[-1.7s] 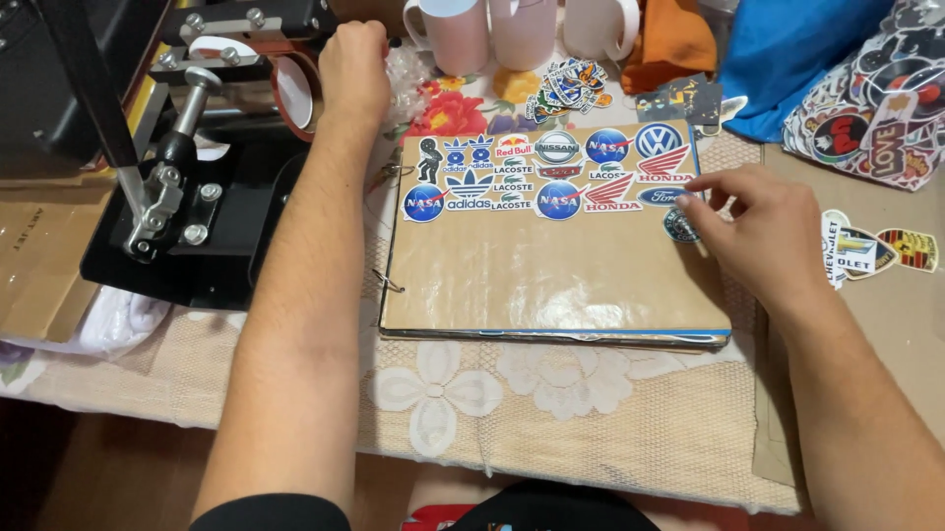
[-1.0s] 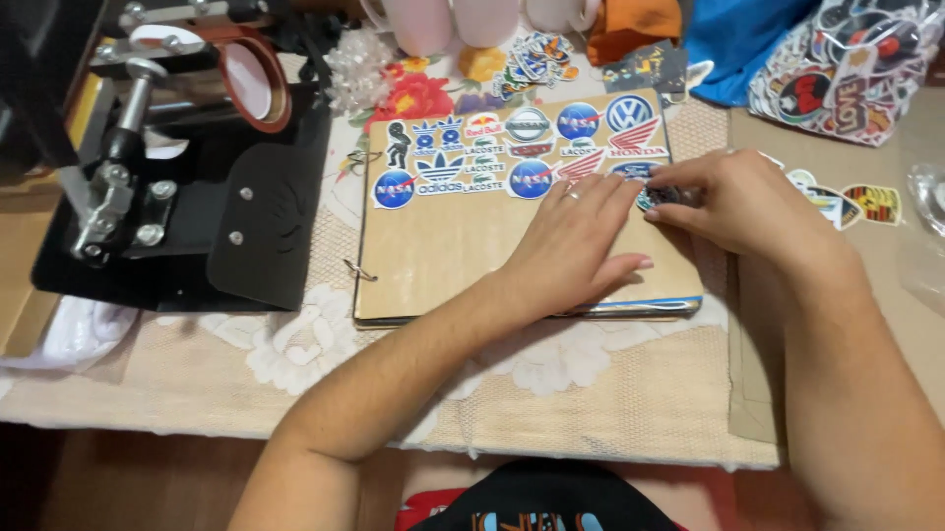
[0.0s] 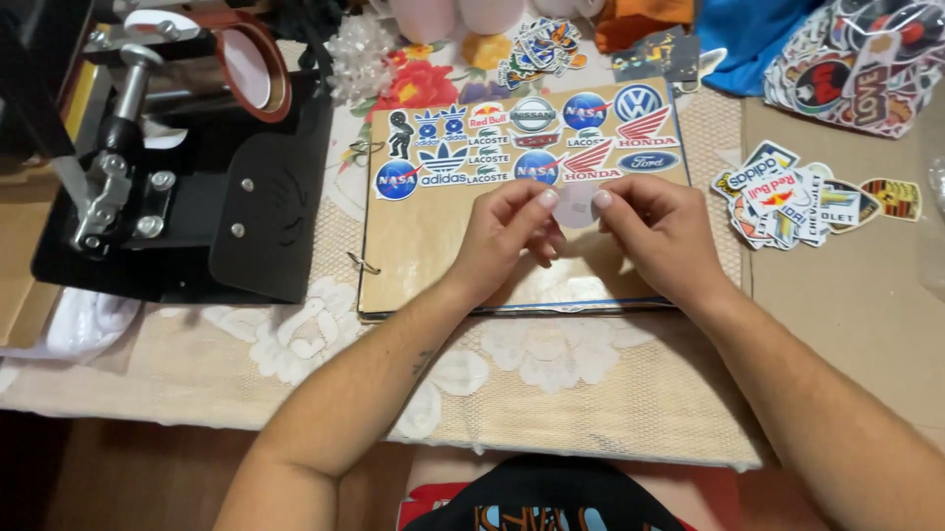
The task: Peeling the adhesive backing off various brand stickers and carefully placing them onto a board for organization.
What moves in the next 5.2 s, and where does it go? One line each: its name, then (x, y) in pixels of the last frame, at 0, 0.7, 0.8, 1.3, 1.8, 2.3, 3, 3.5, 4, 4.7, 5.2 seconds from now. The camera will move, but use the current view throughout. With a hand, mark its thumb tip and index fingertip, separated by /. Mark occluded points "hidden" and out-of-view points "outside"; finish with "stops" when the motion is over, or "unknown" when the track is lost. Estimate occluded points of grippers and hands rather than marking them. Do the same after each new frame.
round green Starbucks sticker: (577, 204) (559, 214) (559, 213) (561, 209) (570, 197) (752, 179) (762, 178) stops
round blue NASA sticker: (536, 168) (536, 168) (536, 168) (536, 168) (536, 168) (536, 168) (536, 168) (534, 177) (549, 125) (542, 188) (554, 172)
left hand: (551, 198)/(563, 199) (562, 215)/(571, 212) (562, 215)/(571, 215) (556, 210)/(569, 220) (558, 204)/(574, 216) (566, 228)/(584, 224) (599, 298)/(597, 295) (594, 277)/(590, 270) (588, 263)/(579, 257) (537, 190)/(547, 195) (542, 191)/(560, 191)
right hand: (603, 194)/(592, 205) (575, 202)/(574, 207) (573, 203)/(578, 209) (587, 202)/(587, 210) (626, 173)/(620, 143) (768, 187)/(790, 155) (582, 191)/(571, 143) (533, 204)/(522, 144) (563, 119)/(570, 68) (557, 189)/(585, 133) (550, 189)/(592, 131)

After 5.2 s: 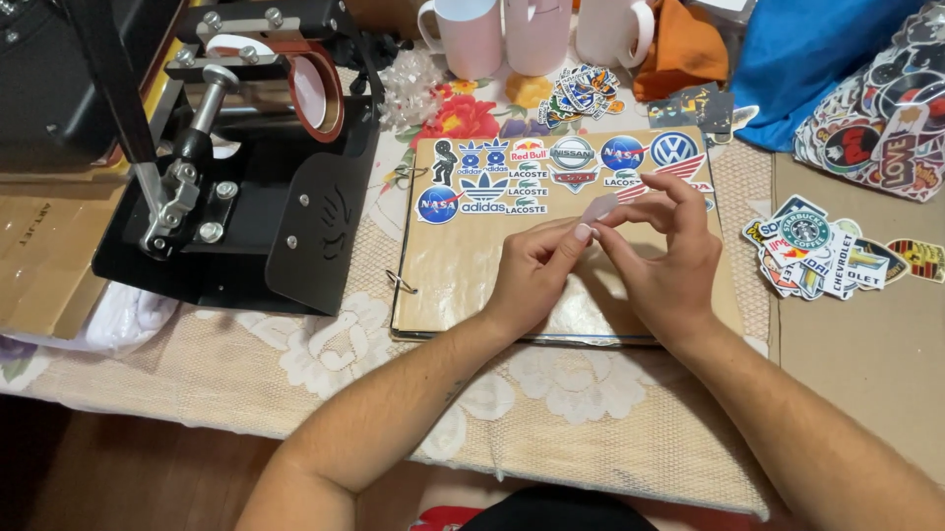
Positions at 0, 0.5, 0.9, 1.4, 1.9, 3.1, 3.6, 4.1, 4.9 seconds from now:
round blue NASA sticker: (600, 209) (578, 215) (593, 211) (589, 215) (581, 207) (582, 212) (585, 217) (597, 218) (722, 225)
left hand: (588, 226)/(604, 228) (570, 215)/(587, 227) (588, 232)/(592, 216) (583, 235)/(594, 222) (576, 225)/(588, 223) (579, 228)/(591, 234) (579, 228)/(591, 234) (585, 225)/(598, 236) (608, 253)/(613, 233)
right hand: (594, 225)/(643, 174) (592, 231)/(636, 189) (596, 226)/(630, 190) (604, 234)/(623, 206) (587, 231)/(610, 201) (590, 225)/(606, 217) (608, 217)/(626, 205) (626, 202)/(649, 182) (745, 234)/(777, 202)

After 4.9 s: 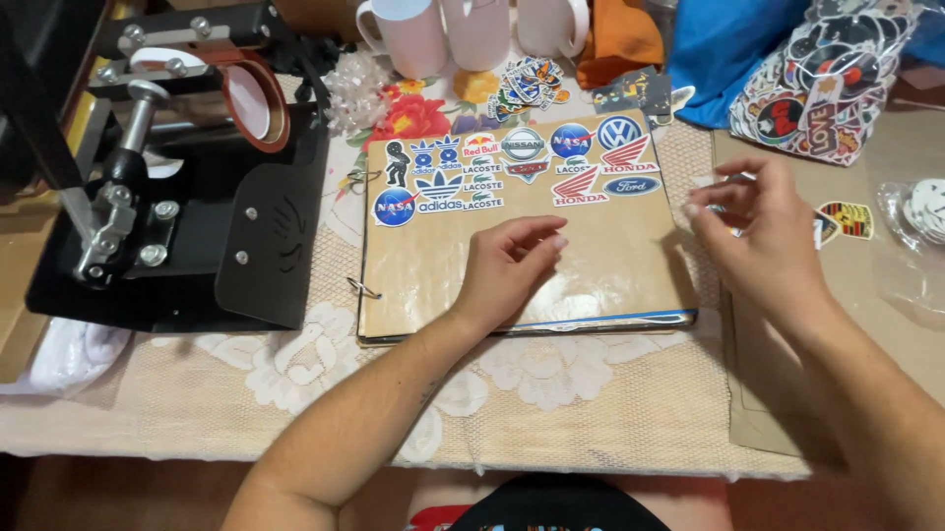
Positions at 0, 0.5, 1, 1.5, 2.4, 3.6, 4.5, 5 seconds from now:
round blue NASA sticker: (667, 207) (748, 204) stops
left hand: (563, 242)/(566, 222) (564, 245)/(567, 227) (540, 218)/(552, 212) (548, 221)/(547, 204) (390, 82)/(394, 79) (319, 41)/(337, 37) (541, 225)/(541, 226) (563, 208)/(559, 202)
right hand: (689, 212)/(714, 179) (575, 244)/(589, 211) (629, 204)/(551, 230) (649, 202)/(548, 221) (621, 229)/(555, 230) (595, 250)/(549, 248) (591, 206)/(583, 182) (584, 204)/(584, 180)

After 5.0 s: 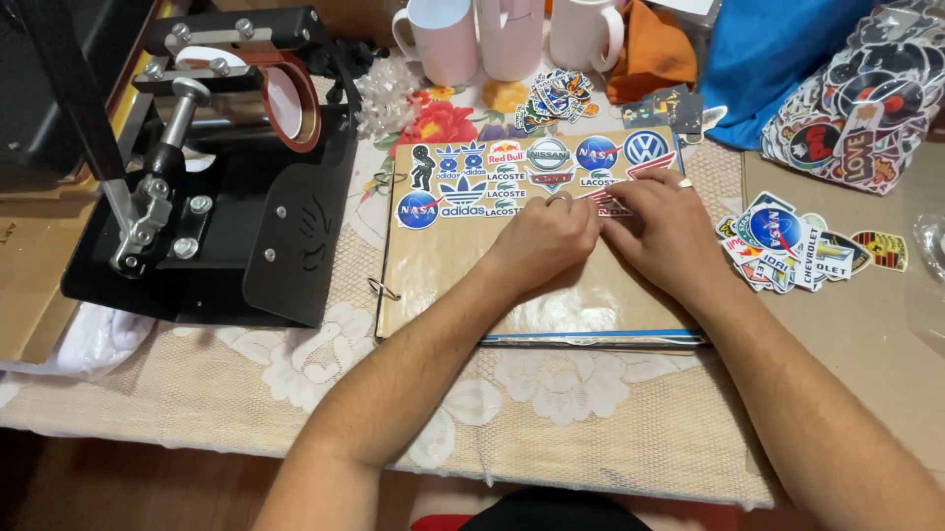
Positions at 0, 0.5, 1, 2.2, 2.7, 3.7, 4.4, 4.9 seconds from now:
red Honda wing sticker: (608, 204) (604, 203) (599, 203) (597, 213) (598, 209) (594, 215) (596, 213) (696, 161)
left hand: (584, 221)/(580, 214) (590, 226)/(581, 151) (573, 197)/(595, 192) (592, 203)/(603, 194) (594, 208)/(605, 200) (588, 205)/(602, 200) (586, 205)/(598, 202) (589, 200)/(596, 193)
right hand: (605, 217)/(607, 194) (611, 185)/(623, 187) (624, 199)/(620, 204) (616, 208)/(624, 214) (605, 212)/(613, 215) (604, 215)/(614, 214) (644, 183)/(640, 191) (691, 176)/(724, 145)

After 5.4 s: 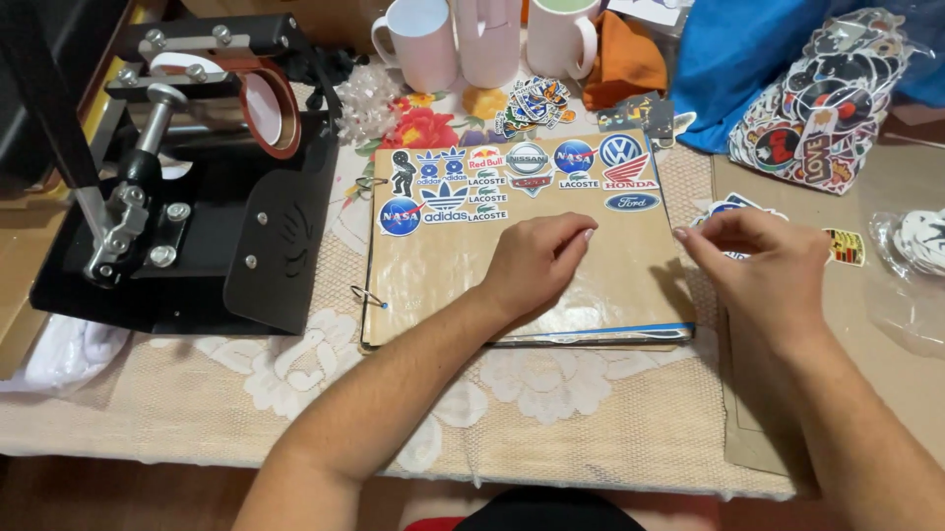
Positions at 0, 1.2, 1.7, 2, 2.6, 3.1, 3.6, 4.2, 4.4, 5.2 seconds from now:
round blue NASA sticker: (400, 217) (400, 217) (400, 217) (400, 217) (406, 204) (381, 172) (549, 239) (561, 247) stops
left hand: (584, 236)/(594, 230) (464, 153)/(496, 124) (329, 60)/(344, 63) (362, 109)/(373, 102) (401, 226)/(398, 236) (379, 181)/(376, 190) (534, 249)/(536, 237) (559, 265)/(566, 238) (548, 262)/(559, 250) (557, 264)/(559, 253)
right hand: (682, 229)/(695, 236) (587, 260)/(569, 240) (583, 264)/(567, 254) (581, 264)/(566, 255) (541, 294)/(523, 269) (539, 299)/(521, 273) (568, 254)/(570, 244) (559, 257)/(565, 256) (561, 260)/(568, 264) (557, 262)/(564, 268)

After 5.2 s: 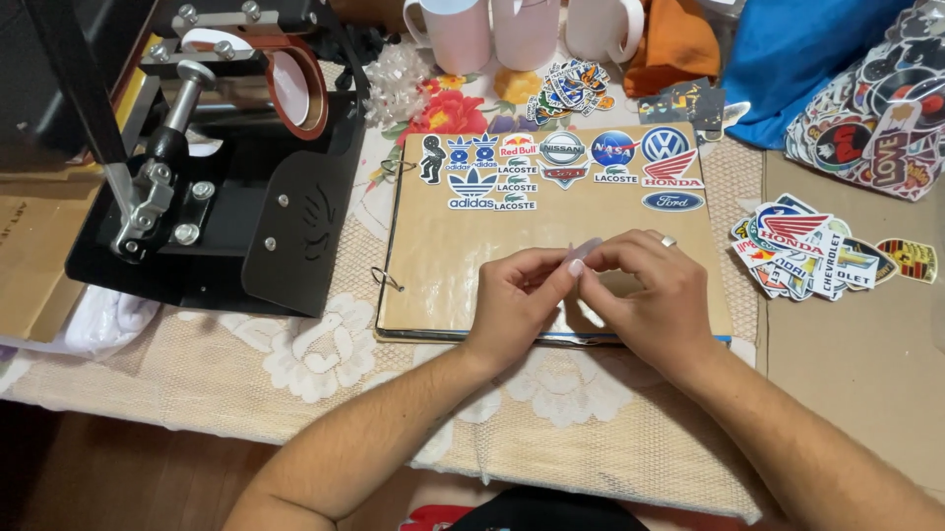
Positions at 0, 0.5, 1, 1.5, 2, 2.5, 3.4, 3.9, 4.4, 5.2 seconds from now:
round blue NASA sticker: (582, 252) (559, 254) (578, 253) (790, 219) (814, 270) (814, 270) (814, 270) (814, 270) (814, 270) hidden
blue Adidas trefoil sticker: (471, 190) (471, 190) (471, 190) (471, 190) (471, 190) (498, 207) (553, 241) (546, 257) (546, 256) (761, 194)
left hand: (581, 265)/(584, 253) (547, 239)/(557, 254) (559, 247)/(566, 250) (484, 226)/(487, 220) (467, 209)/(465, 217) (464, 191)/(464, 192) (546, 258)/(554, 233) (540, 271)/(554, 249) (546, 269)/(556, 249) (549, 266)/(556, 242)
right hand: (581, 262)/(588, 269) (580, 277)/(583, 281) (637, 231)/(615, 231) (800, 231)/(801, 229) (604, 262)/(570, 242) (488, 265)/(486, 231) (570, 251)/(557, 256) (567, 259)/(566, 258) (579, 240)/(572, 246) (758, 204)/(774, 188)

